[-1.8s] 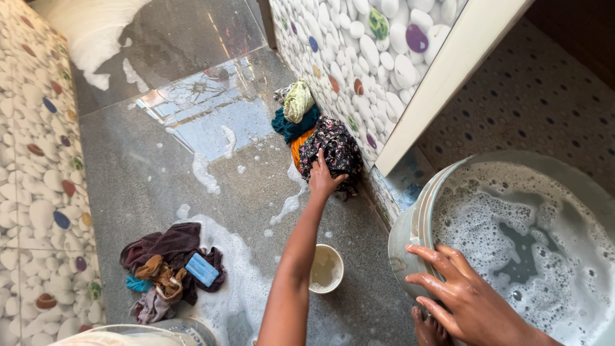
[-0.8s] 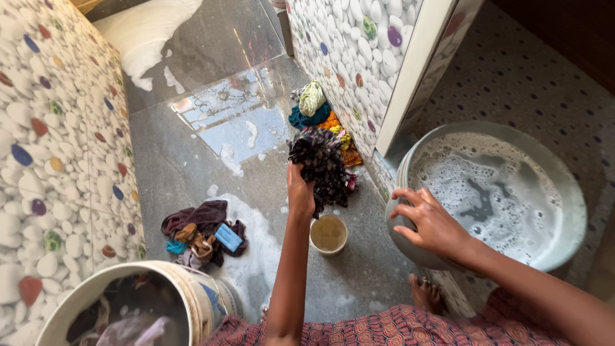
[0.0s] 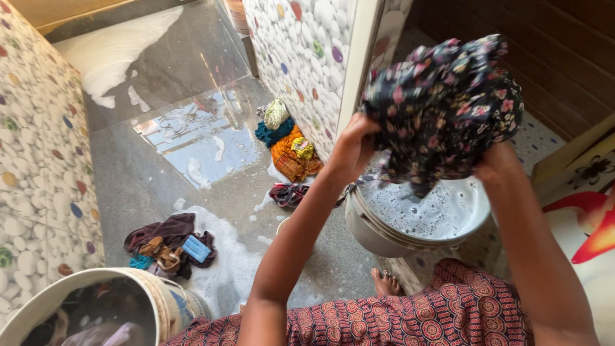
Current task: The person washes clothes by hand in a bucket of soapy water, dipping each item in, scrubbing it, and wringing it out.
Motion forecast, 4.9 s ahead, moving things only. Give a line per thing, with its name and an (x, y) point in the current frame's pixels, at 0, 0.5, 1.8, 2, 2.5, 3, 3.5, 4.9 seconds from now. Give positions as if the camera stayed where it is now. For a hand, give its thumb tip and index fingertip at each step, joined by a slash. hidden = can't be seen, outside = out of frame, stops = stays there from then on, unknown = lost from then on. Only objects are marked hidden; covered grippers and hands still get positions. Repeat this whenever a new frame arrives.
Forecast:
black floral garment: (442, 111) (423, 164) (416, 199) (419, 192) (426, 165) (405, 184) (415, 193) (425, 191)
left hand: (380, 130)/(389, 119) (382, 171)/(376, 160) (382, 196)/(376, 178) (387, 167)/(376, 170) (412, 157)/(382, 114) (363, 166)/(363, 145) (365, 169)/(357, 166) (389, 165)/(401, 159)
right hand: (473, 105)/(447, 109) (463, 150)/(453, 149) (417, 191)/(408, 165) (431, 167)/(430, 156) (447, 127)/(452, 122) (396, 177)/(396, 156) (453, 198)/(458, 191) (474, 171)/(452, 153)

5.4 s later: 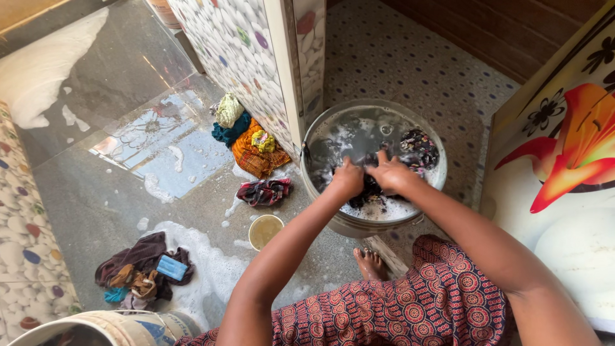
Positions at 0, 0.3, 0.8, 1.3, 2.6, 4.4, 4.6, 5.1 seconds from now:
black floral garment: (384, 173) (399, 171) (374, 158) (394, 97) (360, 170) (382, 101) (361, 163) (360, 143)
left hand: (359, 179)/(358, 174) (357, 184)/(359, 178) (343, 134)/(343, 110) (368, 30)/outside (357, 150)/(354, 128) (375, 187)/(319, 132) (376, 188)/(322, 132) (376, 190)/(328, 137)
right hand: (397, 182)/(367, 172) (384, 190)/(361, 175) (398, 135)/(392, 79) (483, 52)/outside (360, 164)/(363, 151) (410, 68)/(396, 47) (372, 149)/(362, 145) (363, 166)/(353, 163)

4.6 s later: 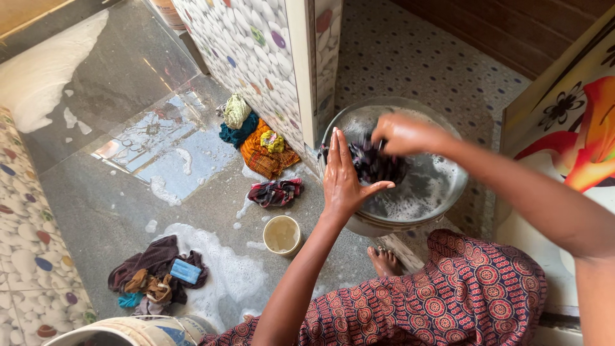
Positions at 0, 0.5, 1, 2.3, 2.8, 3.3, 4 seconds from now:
black floral garment: (375, 161) (378, 141) (383, 107) (396, 139) (380, 148) (310, 117) (265, 204)
left hand: (394, 187)/(337, 131) (393, 189)/(342, 135) (408, 174)/(332, 132) (394, 112)/(400, 74) (369, 165)/(388, 88) (257, 145)/(328, 169) (257, 196)/(269, 192)
right hand: (387, 147)/(375, 143) (375, 163)/(364, 161) (409, 74)/(402, 55) (390, 150)/(395, 52) (386, 152)/(382, 104) (309, 116)/(315, 65) (294, 190)/(291, 179)

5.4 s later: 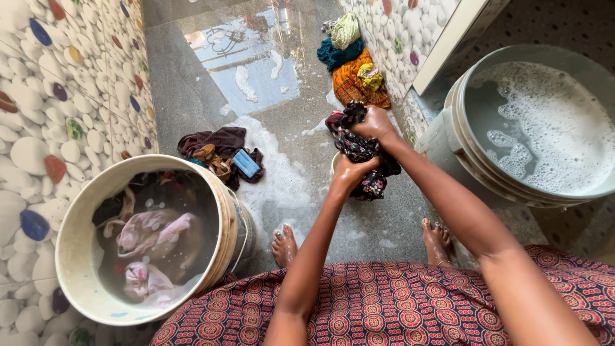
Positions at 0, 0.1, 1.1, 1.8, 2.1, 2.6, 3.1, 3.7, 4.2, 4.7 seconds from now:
black floral garment: (363, 152) (362, 153) (358, 160) (346, 58) (355, 16) (349, 46) stops
red and black plaid cloth: (335, 123) (335, 123) (335, 123) (335, 123) (335, 123) (353, 113) (354, 91) outside outside outside
left hand: (379, 161)/(373, 154) (379, 162)/(374, 154) (371, 172)/(352, 145) (353, 127)/(320, 105) (344, 124)/(324, 109) (346, 124)/(333, 111) (349, 131)/(345, 118) (411, 128)/(395, 84) (548, 102)/(539, 71) (492, 95)/(500, 87)
right hand: (354, 128)/(365, 122) (354, 130)/(358, 124) (353, 148)/(358, 129) (352, 47)/(366, 40) (352, 40)/(373, 12) (345, 131)/(357, 106) (354, 138)/(374, 119) (502, 52)/(503, 43) outside (589, 68)/(569, 59)

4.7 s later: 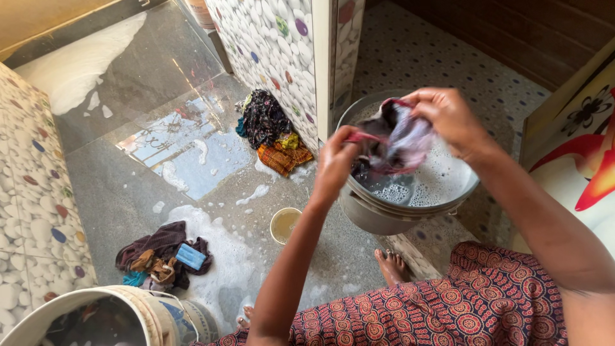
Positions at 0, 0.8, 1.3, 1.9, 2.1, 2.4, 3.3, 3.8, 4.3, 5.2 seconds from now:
red and black plaid cloth: (394, 139) (375, 143) (388, 110) (393, 148) (384, 159) (393, 147) (419, 106) (425, 93) (435, 74) (386, 166)
left hand: (359, 142)/(365, 134) (356, 135)/(350, 117) (338, 127)/(338, 100) (374, 169)/(371, 153) (372, 175)/(367, 167) (366, 166)/(361, 157) (377, 139)/(379, 123) (360, 182)/(359, 177) (380, 110)/(381, 84) (365, 164)/(364, 163)
right hand: (414, 109)/(401, 105) (397, 141)/(405, 131) (426, 120)/(417, 85) (403, 177)/(395, 161) (401, 182)/(385, 172) (407, 167)/(398, 160) (420, 142)/(403, 104) (396, 187)/(381, 168) (439, 112)/(424, 67) (381, 179)/(375, 166)

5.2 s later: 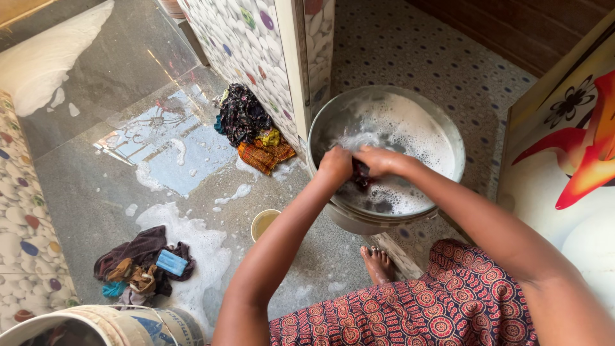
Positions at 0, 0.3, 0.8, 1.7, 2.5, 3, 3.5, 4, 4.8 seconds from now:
red and black plaid cloth: (359, 173) (357, 164) (366, 143) (400, 83) (379, 123) (388, 111) (386, 110) (359, 125) (391, 127)
left hand: (346, 162)/(345, 162) (348, 162)/(346, 158) (357, 138)/(329, 113) (376, 121)/(363, 104) (373, 119)/(361, 85) (344, 115)/(320, 91) (336, 113)/(327, 110) (334, 97)/(357, 106) (365, 150)/(382, 140)
right hand: (362, 178)/(357, 165) (359, 176)/(356, 156) (372, 132)/(374, 120) (445, 59)/(450, 50) (375, 155)/(367, 83) (384, 120)/(392, 73) (376, 124)/(392, 73) (383, 151)/(369, 99) (413, 84)/(388, 75)

